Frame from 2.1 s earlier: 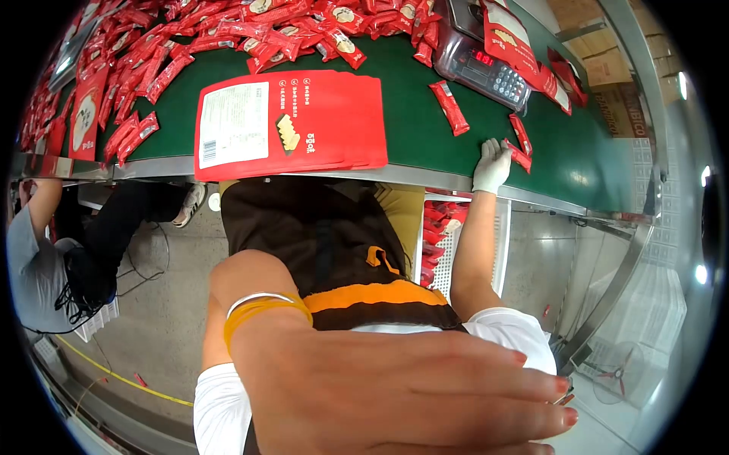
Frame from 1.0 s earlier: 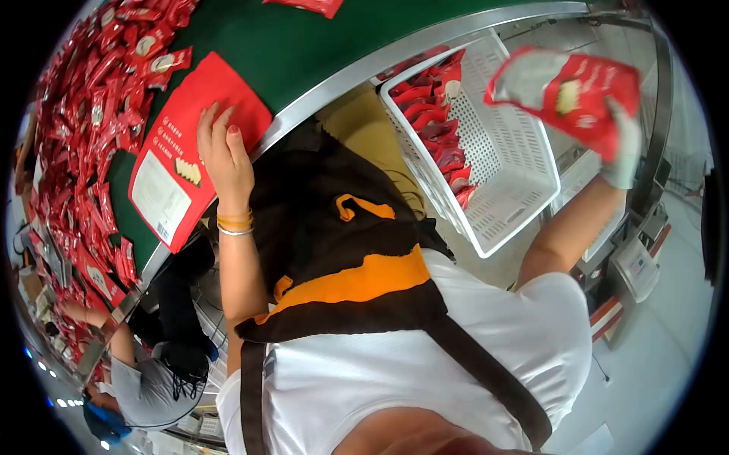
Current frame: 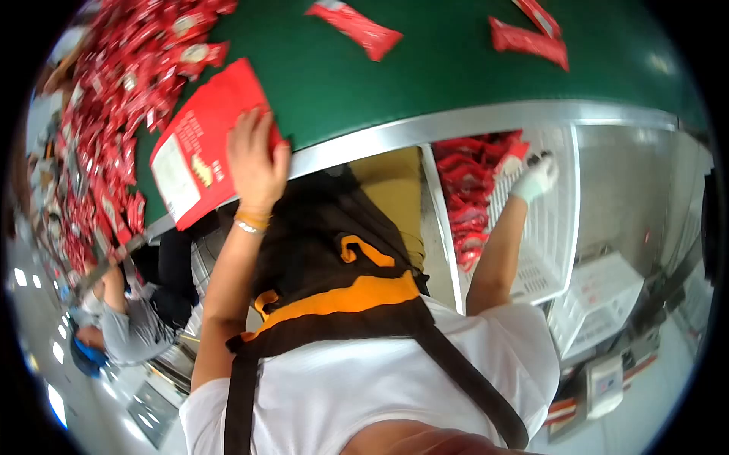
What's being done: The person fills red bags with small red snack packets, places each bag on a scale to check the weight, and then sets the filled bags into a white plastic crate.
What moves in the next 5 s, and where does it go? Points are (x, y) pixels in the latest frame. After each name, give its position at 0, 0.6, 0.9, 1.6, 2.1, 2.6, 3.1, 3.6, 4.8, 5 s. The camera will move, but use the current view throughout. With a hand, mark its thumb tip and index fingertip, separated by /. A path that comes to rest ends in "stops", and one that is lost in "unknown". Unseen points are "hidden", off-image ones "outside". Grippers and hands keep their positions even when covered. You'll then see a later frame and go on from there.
red bag with white label: (207, 146) (207, 146) (206, 152) (196, 158) (193, 161) (210, 147) (243, 125) (250, 120) (222, 150) (222, 144)
small red snack packets: (355, 28) (250, 32) (189, 52) (269, 65) (219, 146) hidden hidden hidden hidden hidden
left hand: (278, 139)/(268, 110) (247, 163)/(227, 139) (241, 166)/(224, 143) (207, 150)/(208, 153) (201, 165)/(204, 166) (219, 167)/(219, 161) (192, 122)/(196, 115) (194, 112)/(196, 104) (177, 153)/(163, 137) (178, 151)/(164, 135)
right hand: (543, 153)/(544, 148) (255, 45)/(246, 11) (196, 60)/(173, 42) (285, 86)/(258, 54) (234, 158)/(201, 144) (246, 153)/(222, 146) (220, 153)/(206, 137) (218, 152)/(207, 134) (150, 138)/(147, 116) (170, 89)/(170, 78)

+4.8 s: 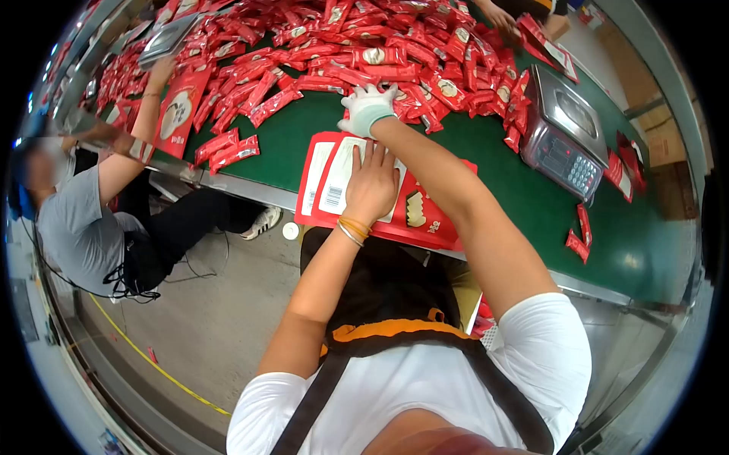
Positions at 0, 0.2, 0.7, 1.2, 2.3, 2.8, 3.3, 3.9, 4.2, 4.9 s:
small red snack packets: hidden hidden (398, 115) (398, 115) (410, 112) (503, 207) (482, 233) hidden hidden hidden
right hand: (349, 121)/(354, 101) (404, 115)/(401, 104) (480, 135)/(485, 116) (463, 156)/(463, 121) (420, 127)/(419, 95) (520, 205)/(526, 188) (486, 247)/(491, 216) (428, 200)/(416, 184) (476, 125)/(475, 111) (496, 130)/(503, 108)

